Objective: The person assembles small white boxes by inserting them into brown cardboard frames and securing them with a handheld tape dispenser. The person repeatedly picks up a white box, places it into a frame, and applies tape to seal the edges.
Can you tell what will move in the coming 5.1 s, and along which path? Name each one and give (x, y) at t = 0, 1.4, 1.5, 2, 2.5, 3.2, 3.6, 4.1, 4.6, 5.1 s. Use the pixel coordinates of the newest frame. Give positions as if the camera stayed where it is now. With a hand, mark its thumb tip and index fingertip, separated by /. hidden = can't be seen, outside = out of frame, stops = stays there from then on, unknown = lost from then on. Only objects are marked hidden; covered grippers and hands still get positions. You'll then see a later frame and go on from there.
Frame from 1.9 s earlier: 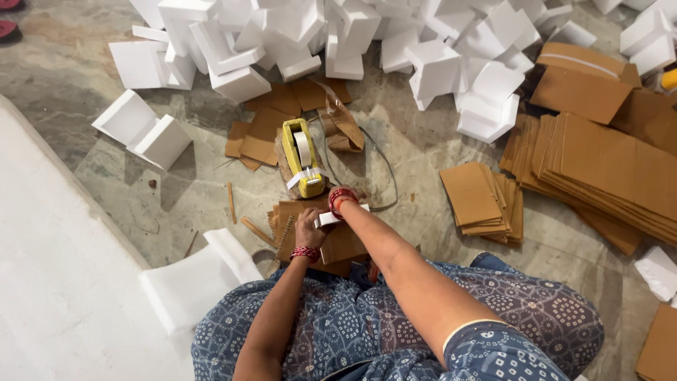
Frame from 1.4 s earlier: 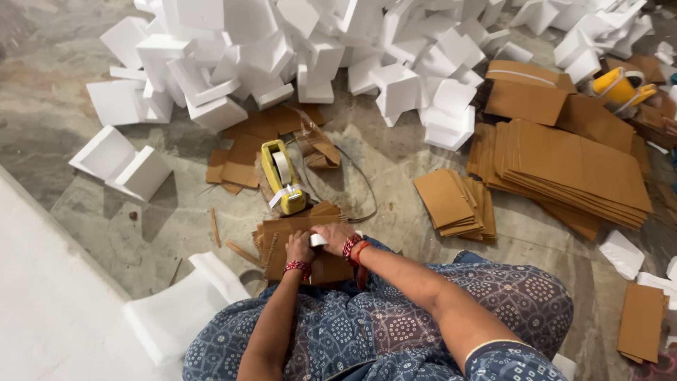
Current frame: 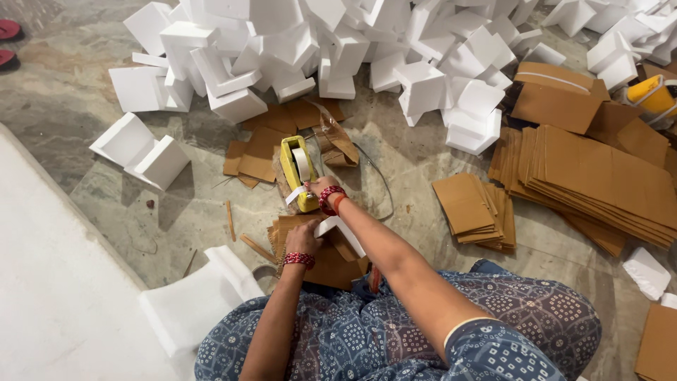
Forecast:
white foam corner piece lined with cardboard: (338, 237) (338, 234) (337, 230) (341, 237) (339, 242) (343, 249) (338, 259) (337, 259) (335, 252) hidden
left hand: (321, 239)/(320, 221) (315, 238)/(315, 221) (318, 239)/(314, 223) (320, 240)/(314, 227) (312, 232)/(313, 229) (341, 255)/(344, 244) (333, 257)/(334, 248) (335, 260)/(328, 244) (333, 252)/(302, 231) (299, 266)/(288, 246)
right hand: (303, 183)/(312, 190) (318, 239)/(325, 231) (317, 244)/(321, 239) (317, 194)/(320, 196) (311, 217)/(318, 212) (344, 228)/(351, 211) (348, 227)/(350, 208) (337, 244)/(334, 237) (351, 249)/(351, 226) (490, 85)/(499, 62)

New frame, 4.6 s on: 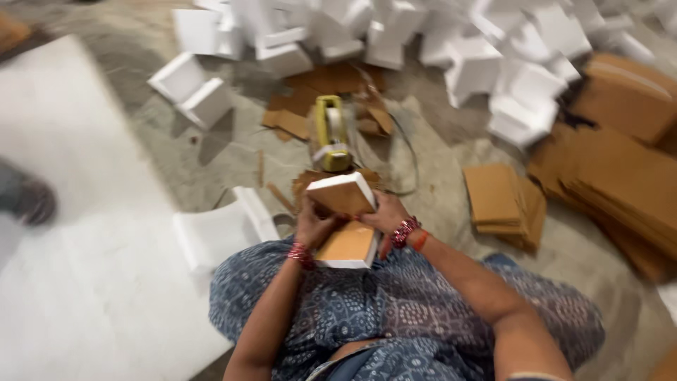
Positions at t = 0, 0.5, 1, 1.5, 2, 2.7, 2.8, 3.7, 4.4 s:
white L-shaped foam corner piece: (471, 67) (471, 67) (471, 67) (484, 83) (477, 75) (424, 180) (425, 184) (358, 186) (339, 194)
long brown cardboard sheet: hidden (345, 203) (345, 203) (345, 203) (345, 203) (345, 203) (345, 203) (315, 194) (314, 199)
left hand: (343, 218)/(318, 192) (310, 228)/(305, 208) (324, 233)/(307, 188) (323, 237)/(304, 192) (328, 234)/(305, 194) (330, 222)/(307, 183) (329, 221)/(307, 182) (291, 193)/(284, 194) (309, 194)/(312, 196)
right hand: (360, 218)/(366, 197) (545, 77)/(562, 53) (433, 111)/(461, 82) (471, 96)/(475, 93) (453, 108)/(461, 81) (437, 177)/(443, 173) (434, 192)/(437, 186) (364, 189)/(357, 189) (328, 201)/(311, 198)

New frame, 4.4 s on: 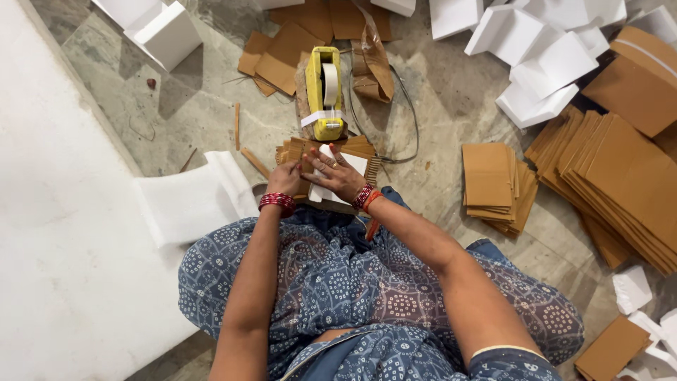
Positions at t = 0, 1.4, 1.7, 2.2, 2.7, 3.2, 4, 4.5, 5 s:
white L-shaped foam corner piece: (338, 175) (333, 192) (332, 197) (342, 194) (338, 192) (339, 193) (314, 190) (315, 184) (328, 173)
long brown cardboard sheet: (308, 176) (321, 170) (329, 170) (342, 170) (340, 167) (342, 167) hidden hidden hidden
small creased brown cardboard sheet: (488, 175) (473, 168) (455, 166) (402, 179) (400, 173) (396, 175) (338, 179) (326, 184) (322, 194)
left hand: (300, 165)/(303, 166) (288, 191)/(297, 163) (292, 183)/(305, 165) (307, 184)/(322, 164) (307, 179)/(322, 162) (302, 180)/(325, 161) (302, 167)/(315, 147) (311, 179)/(318, 151) (316, 180)/(320, 154)
right hand: (324, 178)/(303, 175) (457, 183)/(491, 161) (444, 186)/(468, 164) (408, 189)/(406, 170) (407, 190)/(422, 170) (412, 180)/(417, 169) (355, 188)/(355, 176) (338, 181)/(341, 171) (334, 176)/(349, 158)

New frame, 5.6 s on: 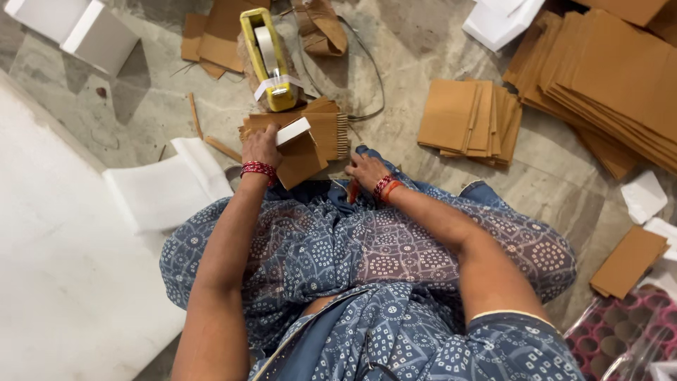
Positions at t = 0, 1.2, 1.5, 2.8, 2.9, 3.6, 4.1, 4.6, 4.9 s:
small creased brown cardboard sheet: hidden hidden hidden hidden hidden (303, 172) (564, 34) (603, 57) (603, 57)
left hand: (273, 147)/(276, 130) (273, 143)/(274, 130) (272, 145)/(274, 132) (295, 157)/(282, 122) (297, 150)/(285, 123) (286, 151)/(286, 124) (285, 148)/(288, 127) (285, 158)/(273, 124) (279, 153)/(267, 131)
right hand: (355, 179)/(349, 175) (354, 150)/(349, 147) (359, 151)/(360, 152) (300, 139)/(295, 140) (301, 139)/(296, 140) (319, 146)/(314, 146) (443, 99)/(434, 90) (303, 141)/(300, 130) (303, 139)/(300, 126)

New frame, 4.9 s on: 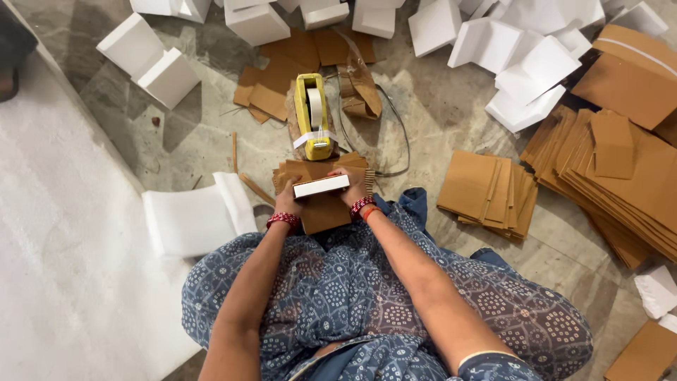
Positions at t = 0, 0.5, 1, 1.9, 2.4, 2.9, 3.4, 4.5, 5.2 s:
white L-shaped foam corner piece: (322, 193) (324, 189) (321, 187) (331, 183) (328, 178) (328, 180) (328, 184) (333, 182) (337, 189)
small creased brown cardboard sheet: (324, 212) (325, 208) (322, 208) (329, 208) (327, 204) (328, 207) (327, 211) (334, 204) (339, 213)
left hand: (307, 194)/(299, 173) (304, 190)/(298, 179) (306, 189)/(302, 179) (322, 182)/(328, 170) (318, 178)/(325, 167) (316, 181)/(324, 168) (319, 181)/(325, 170) (320, 183)/(326, 169) (327, 194)/(332, 179)
right hand: (332, 184)/(330, 173) (338, 179)/(336, 173) (331, 183)/(338, 174) (333, 182)/(337, 169) (449, 221)/(449, 202) (417, 255)/(415, 241) (380, 259)/(363, 247) (349, 170)/(337, 166) (333, 147)/(339, 149)

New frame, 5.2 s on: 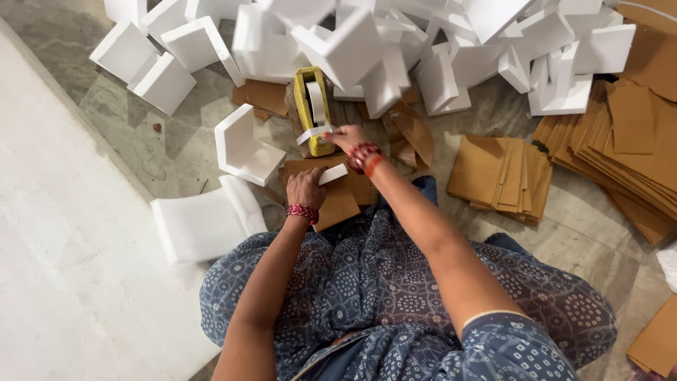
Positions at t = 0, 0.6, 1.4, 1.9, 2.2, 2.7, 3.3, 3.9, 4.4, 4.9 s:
white L-shaped foam corner piece: (331, 180) (331, 181) (331, 187) (334, 188) (336, 188) (335, 185) (348, 183) (346, 178) (346, 181) (341, 184)
small creased brown cardboard sheet: (335, 203) (335, 205) (335, 207) (336, 209) (338, 211) (336, 210) (349, 210) (342, 209) (340, 209) (345, 207)
right hand: (326, 138)/(332, 140) (342, 196)/(348, 191) (324, 147)/(327, 154) (333, 170)/(335, 169) (336, 164)/(336, 158) (341, 186)/(340, 169) (352, 139)/(353, 138) (340, 189)/(340, 191) (337, 195)/(333, 189) (333, 161)/(334, 163)

